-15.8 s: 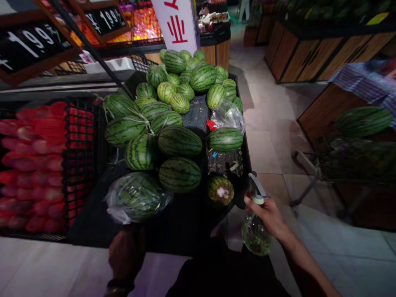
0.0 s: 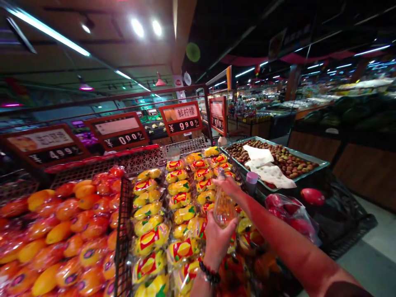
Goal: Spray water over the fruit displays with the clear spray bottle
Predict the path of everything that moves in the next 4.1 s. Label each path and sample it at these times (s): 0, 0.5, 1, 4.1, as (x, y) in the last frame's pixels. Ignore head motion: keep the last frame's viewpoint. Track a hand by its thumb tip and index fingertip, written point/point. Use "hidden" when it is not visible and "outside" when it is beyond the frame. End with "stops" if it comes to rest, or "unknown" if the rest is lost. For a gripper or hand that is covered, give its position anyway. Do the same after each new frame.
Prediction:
clear spray bottle: (223, 205) (262, 261) (240, 223) outside
left hand: (236, 218)/(222, 211) (273, 285)/(262, 269) (246, 234)/(232, 221) outside
right hand: (213, 181)/(219, 186) (243, 224)/(247, 229) (231, 194)/(235, 196) outside/(194, 295)

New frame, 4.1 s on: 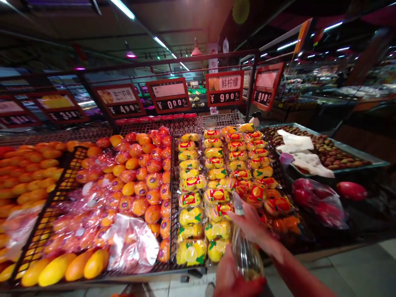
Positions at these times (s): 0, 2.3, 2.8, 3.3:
clear spray bottle: (245, 247) outside outside (194, 259)
left hand: (262, 282)/(245, 252) outside outside (205, 296)/(192, 270)
right hand: (230, 212)/(232, 211) (221, 264)/(227, 269) (206, 274)/(211, 279) (185, 227)/(190, 232)

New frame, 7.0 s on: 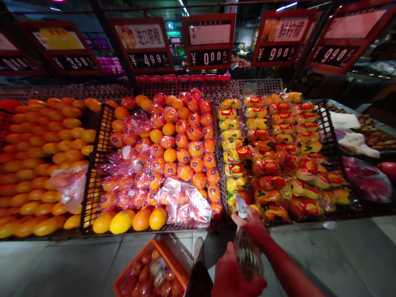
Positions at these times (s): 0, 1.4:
clear spray bottle: (247, 247) (194, 146)
left hand: (264, 287)/(244, 258) (198, 159)/(188, 150)
right hand: (233, 215)/(238, 218) (186, 127)/(191, 128)

